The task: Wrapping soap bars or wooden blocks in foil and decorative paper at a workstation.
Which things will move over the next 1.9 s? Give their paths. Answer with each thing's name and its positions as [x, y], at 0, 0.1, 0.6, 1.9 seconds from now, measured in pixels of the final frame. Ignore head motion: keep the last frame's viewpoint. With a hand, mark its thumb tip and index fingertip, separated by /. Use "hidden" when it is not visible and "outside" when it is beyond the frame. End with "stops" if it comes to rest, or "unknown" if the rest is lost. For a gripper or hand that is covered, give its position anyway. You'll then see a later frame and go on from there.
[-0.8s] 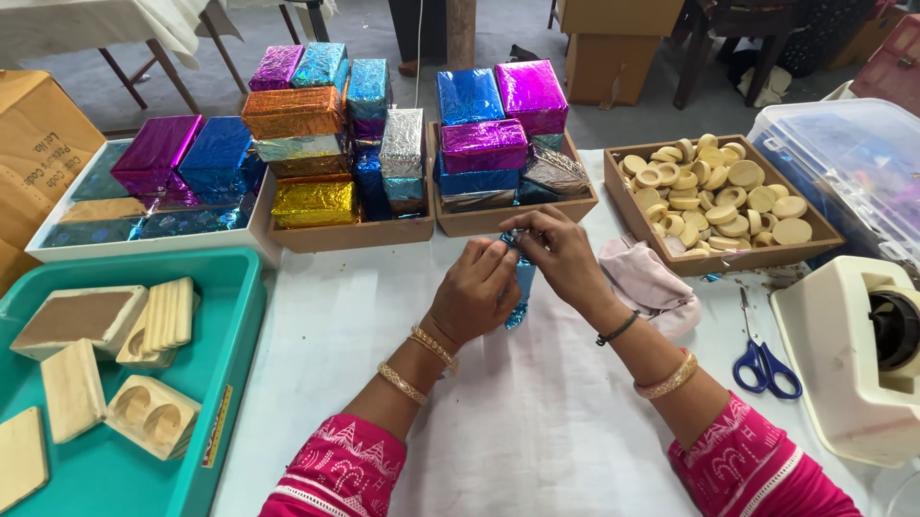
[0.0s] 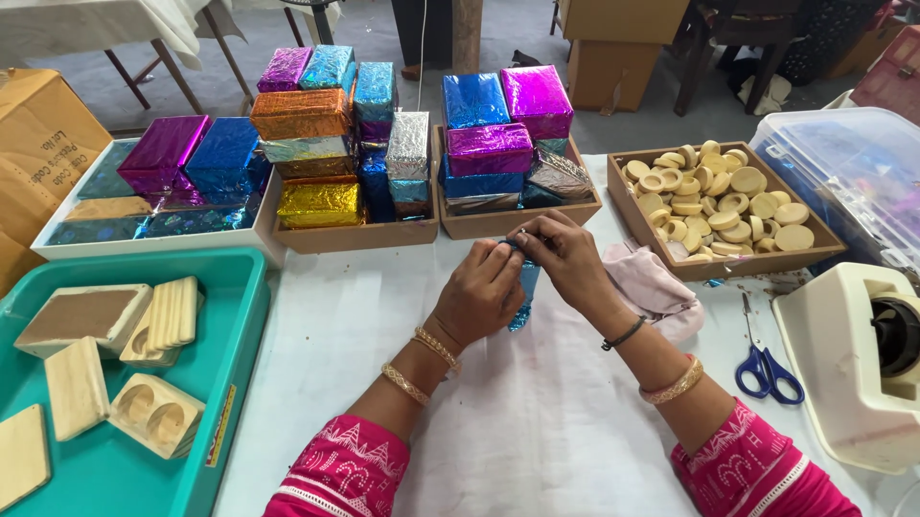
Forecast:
right hand: [521, 238]/[515, 237] [522, 239]/[519, 239] [527, 266]/[516, 244] [562, 233]/[560, 227]

